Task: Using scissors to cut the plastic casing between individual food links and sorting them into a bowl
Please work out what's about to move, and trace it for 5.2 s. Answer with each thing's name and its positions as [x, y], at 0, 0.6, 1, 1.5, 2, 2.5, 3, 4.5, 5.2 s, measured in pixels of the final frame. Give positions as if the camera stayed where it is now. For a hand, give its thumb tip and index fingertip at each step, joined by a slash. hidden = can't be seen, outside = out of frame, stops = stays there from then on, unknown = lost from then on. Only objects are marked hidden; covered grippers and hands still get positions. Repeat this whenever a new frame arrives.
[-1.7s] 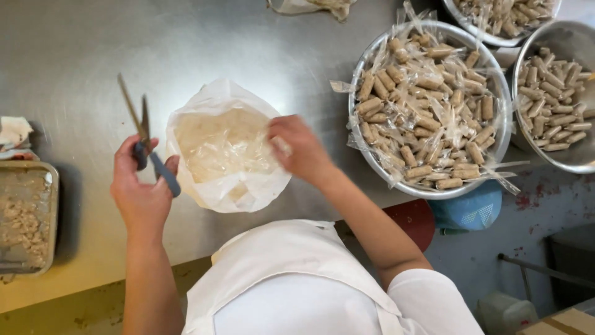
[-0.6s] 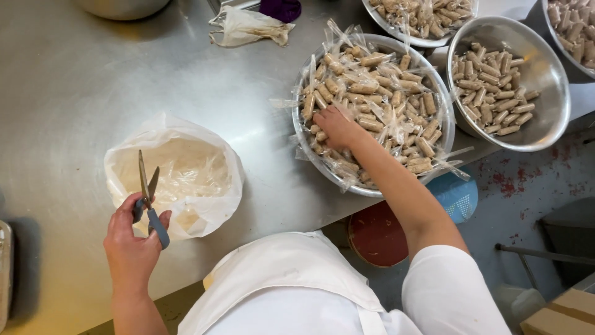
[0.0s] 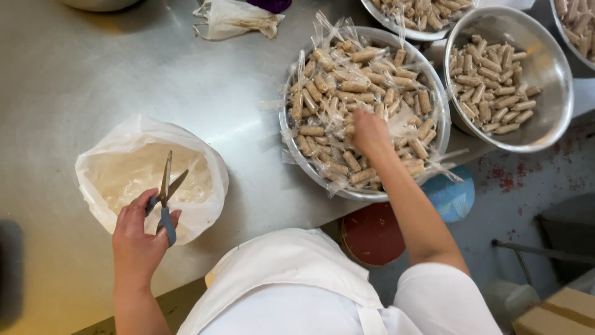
blue-handled scissors: [164, 199] [172, 194] [193, 181] [113, 230] [185, 232] [162, 247] [158, 250] [144, 252] [107, 266]
bunch of plastic-wrapped links: [353, 126] [369, 78] [376, 81] [388, 83] [215, 163] [194, 180] [181, 180] [188, 178] [157, 133]
left hand: [177, 217]/[156, 193] [184, 211]/[165, 187] [206, 198]/[188, 172] [141, 247]/[118, 227] [195, 257]/[185, 253] [170, 272]/[168, 271] [165, 275]/[162, 277] [153, 276]/[160, 274] [116, 294]/[138, 291]
right hand: [364, 138]/[359, 128] [360, 97]/[368, 75] [366, 100]/[375, 78] [388, 102]/[404, 82] [220, 185]/[210, 164] [206, 198]/[196, 180] [192, 201]/[184, 178] [203, 190]/[194, 175] [150, 138]/[147, 126]

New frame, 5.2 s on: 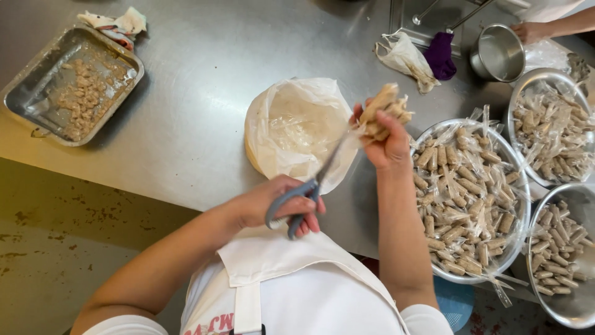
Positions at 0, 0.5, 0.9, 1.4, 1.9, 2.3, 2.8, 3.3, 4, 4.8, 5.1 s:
blue-handled scissors: [317, 181] [327, 179] [324, 174] [317, 174] [315, 174] [310, 179] [270, 144] [238, 116] [287, 122] [284, 110] [324, 127]
bunch of plastic-wrapped links: [382, 113] [376, 117] [368, 121] [368, 126] [362, 131] [375, 144] outside hidden hidden hidden hidden
left hand: [317, 206]/[319, 214] [328, 201]/[325, 211] [326, 195]/[323, 204] [319, 196]/[316, 204] [317, 195]/[314, 204] [314, 191]/[303, 215] unknown
right hand: [377, 113]/[377, 102] [376, 111]/[373, 101] [368, 114]/[365, 106] [363, 117]/[365, 112] [353, 123]/[359, 120] [369, 136]/[373, 138] outside [312, 163]/[306, 173] [303, 195]/[312, 191] [431, 193]/[439, 194] [454, 228]/[469, 228]

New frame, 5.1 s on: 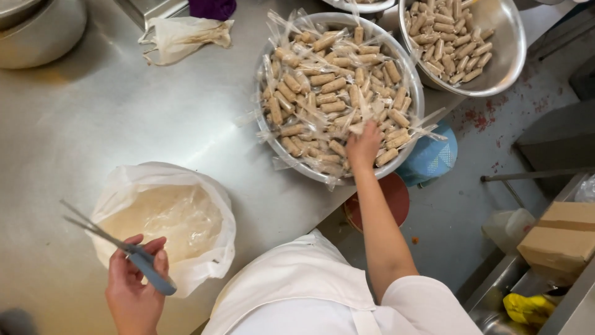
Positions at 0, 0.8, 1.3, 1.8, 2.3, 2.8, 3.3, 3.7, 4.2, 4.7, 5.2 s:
blue-handled scissors: [127, 248] [215, 214] [290, 170] [231, 150] [219, 201] [150, 232] [153, 223] [149, 227] [146, 242] [98, 328] [191, 280]
bunch of plastic-wrapped links: [361, 128] [381, 67] [392, 73] [301, 148] [272, 164] [340, 68] [357, 64] [365, 47] [373, 72] [411, 65] [208, 193]
left hand: [160, 253]/[142, 242] [234, 227]/[211, 209] [300, 173]/[291, 148] [244, 156]/[224, 141] [230, 187]/[204, 181] [174, 237]/[148, 235] [169, 232]/[139, 220] [159, 228]/[139, 224] [163, 250]/[141, 239] [139, 331]/[109, 316] [212, 301]/[200, 300]
right hand: [353, 136]/[363, 123] [382, 77]/[381, 66] [399, 76]/[389, 55] [307, 150]/[288, 139] [278, 163]/[256, 154] [334, 73]/[329, 61] [369, 81]/[347, 65] [369, 62]/[360, 39] [370, 84]/[380, 66] [416, 56]/[413, 47] [216, 218]/[200, 191]

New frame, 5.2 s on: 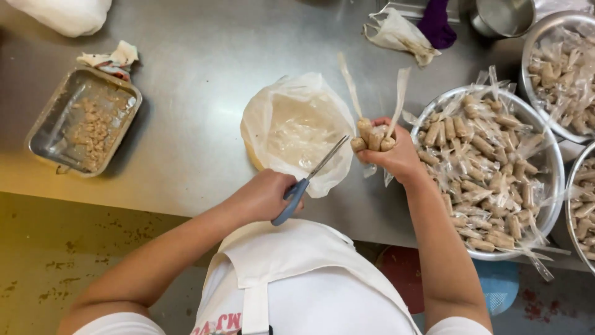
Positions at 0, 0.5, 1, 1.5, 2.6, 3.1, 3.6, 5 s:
blue-handled scissors: [306, 181] [299, 183] [300, 181] [297, 183] [292, 189] [283, 177] [318, 192] [314, 185]
bunch of plastic-wrapped links: [373, 137] [353, 136] [343, 132] [338, 134] [335, 150] [337, 154] [383, 111] [357, 127]
left hand: [310, 206]/[293, 199] [294, 208]/[285, 204] [298, 206]/[298, 208] [296, 206]/[295, 210] [290, 213]/[289, 215] [282, 196]/[281, 200] [322, 216]/[321, 227] [316, 208]/[315, 217]
right hand: [360, 158]/[368, 131] [350, 154]/[356, 131] [353, 143]/[354, 128] [349, 141]/[350, 129] [347, 159]/[347, 146] [350, 159]/[348, 148] [382, 105]/[381, 92] [369, 137]/[367, 105]

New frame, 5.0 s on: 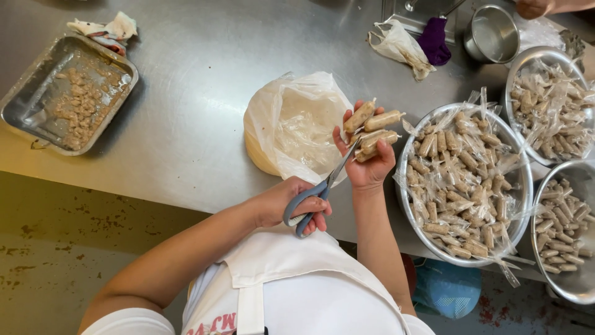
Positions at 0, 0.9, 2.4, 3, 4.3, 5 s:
blue-handled scissors: [328, 182] [313, 178] [321, 175] [363, 172] [376, 168] [361, 183]
bunch of plastic-wrapped links: [372, 130] [350, 141] [594, 214] hidden hidden hidden
bunch of plastic-wrapped links: hidden hidden hidden [511, 176] [533, 137] [486, 142]
left hand: [329, 206]/[326, 214] [315, 196]/[312, 208] [325, 188]/[325, 197] [367, 185]/[364, 194] [385, 181]/[379, 189] [366, 204]/[361, 192]
right hand: [381, 141]/[382, 110] [352, 150]/[357, 125] [514, 192]/[525, 197] [510, 185]/[513, 180] [523, 150]/[532, 138] [462, 151]/[483, 137]

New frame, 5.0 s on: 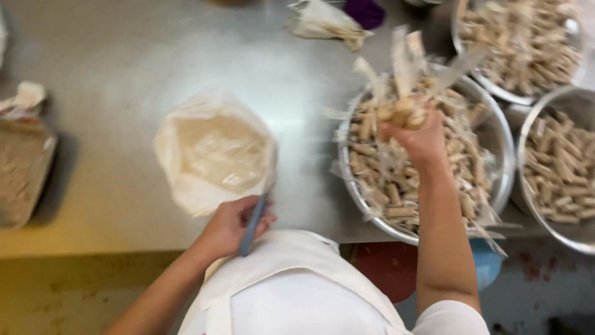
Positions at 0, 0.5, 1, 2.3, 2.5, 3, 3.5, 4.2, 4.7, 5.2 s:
blue-handled scissors: [263, 198] [213, 205] [188, 207] [190, 204] [190, 201] [186, 223] [207, 210] [208, 208] [207, 203] [201, 209]
bunch of plastic-wrapped links: [405, 113] [264, 148] [248, 155] [243, 162] [235, 150] [264, 126] [252, 141] [262, 136] [256, 147] [246, 150]
left hand: [270, 221]/[269, 207] [214, 235]/[206, 228] [186, 235]/[186, 231] [191, 227]/[194, 231] [193, 229]/[196, 229] [187, 251]/[196, 255] [212, 235]/[216, 246] [215, 232]/[218, 241] [214, 223]/[217, 235] [207, 230]/[210, 241]
right hand: [382, 129]/[402, 107] [258, 175]/[257, 148] [248, 173]/[250, 153] [254, 163]/[246, 156] [238, 155]/[227, 141] [255, 126]/[256, 109] [246, 137]/[253, 122] [259, 126]/[256, 116] [247, 138]/[251, 133] [234, 140]/[242, 137]

